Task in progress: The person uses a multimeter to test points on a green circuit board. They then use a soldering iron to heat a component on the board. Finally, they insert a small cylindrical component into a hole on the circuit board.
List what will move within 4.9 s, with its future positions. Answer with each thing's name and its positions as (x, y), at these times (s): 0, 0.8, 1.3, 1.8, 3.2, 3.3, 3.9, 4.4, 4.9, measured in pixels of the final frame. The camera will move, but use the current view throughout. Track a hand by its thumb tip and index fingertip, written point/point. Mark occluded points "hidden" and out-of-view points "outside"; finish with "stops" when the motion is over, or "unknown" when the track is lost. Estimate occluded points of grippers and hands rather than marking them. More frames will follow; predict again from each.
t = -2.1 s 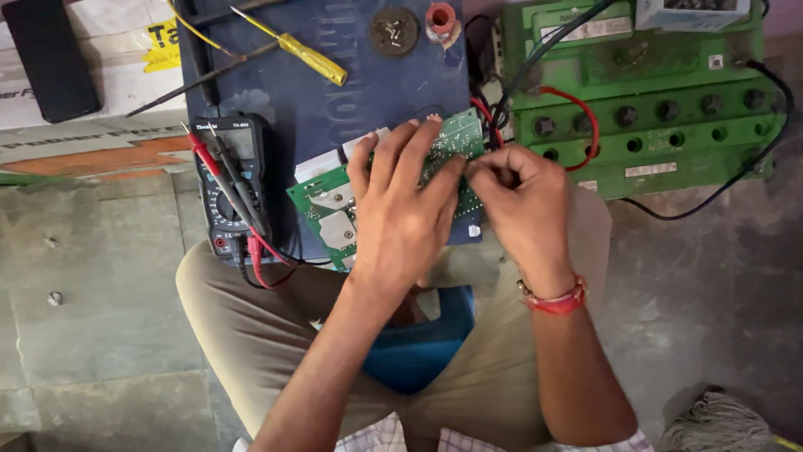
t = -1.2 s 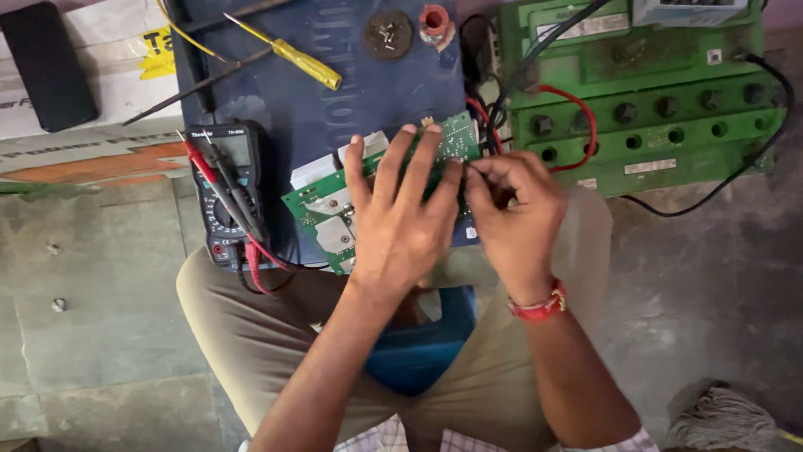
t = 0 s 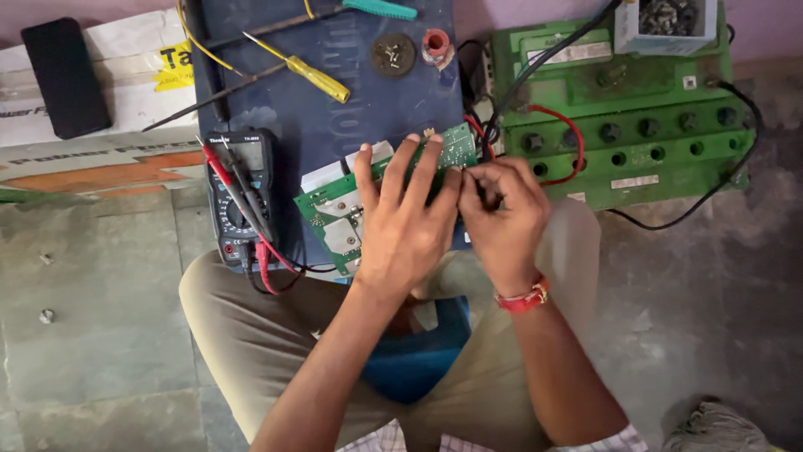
left hand: (452, 193)/(452, 169) (450, 195)/(450, 167) (448, 196)/(449, 165) (456, 198)/(452, 183) (433, 174)/(429, 131) (434, 173)/(430, 130) (449, 169)/(437, 126) (456, 168)/(434, 133) (457, 169)/(435, 130)
right hand: (465, 177)/(475, 168) (463, 181)/(471, 170) (467, 178)/(477, 169) (473, 191)/(479, 186) (468, 176)/(470, 175) (468, 177)/(469, 175) (470, 173)/(469, 171) stops

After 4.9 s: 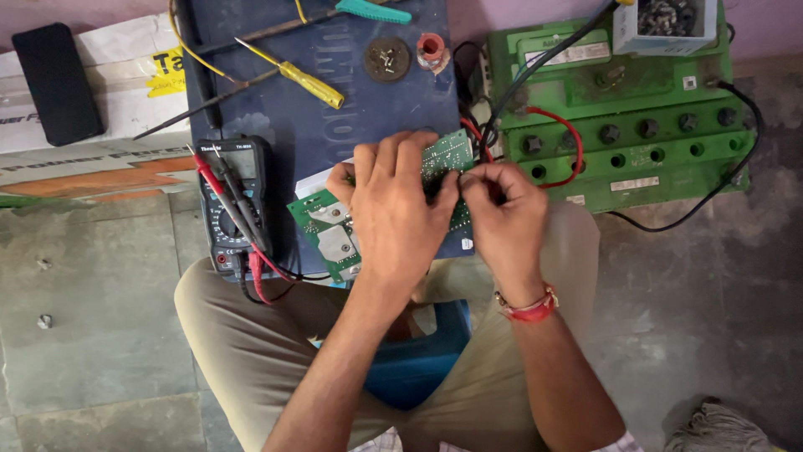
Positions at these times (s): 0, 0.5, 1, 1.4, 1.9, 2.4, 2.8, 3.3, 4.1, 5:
right hand: (472, 179)/(469, 178) (476, 184)/(479, 175) (467, 176)/(475, 172) (468, 176)/(477, 170) (475, 182)/(483, 172) (466, 187)/(471, 173) (462, 186)/(470, 173) (465, 179)/(470, 170) (474, 176)/(474, 162) (468, 173)/(473, 162)

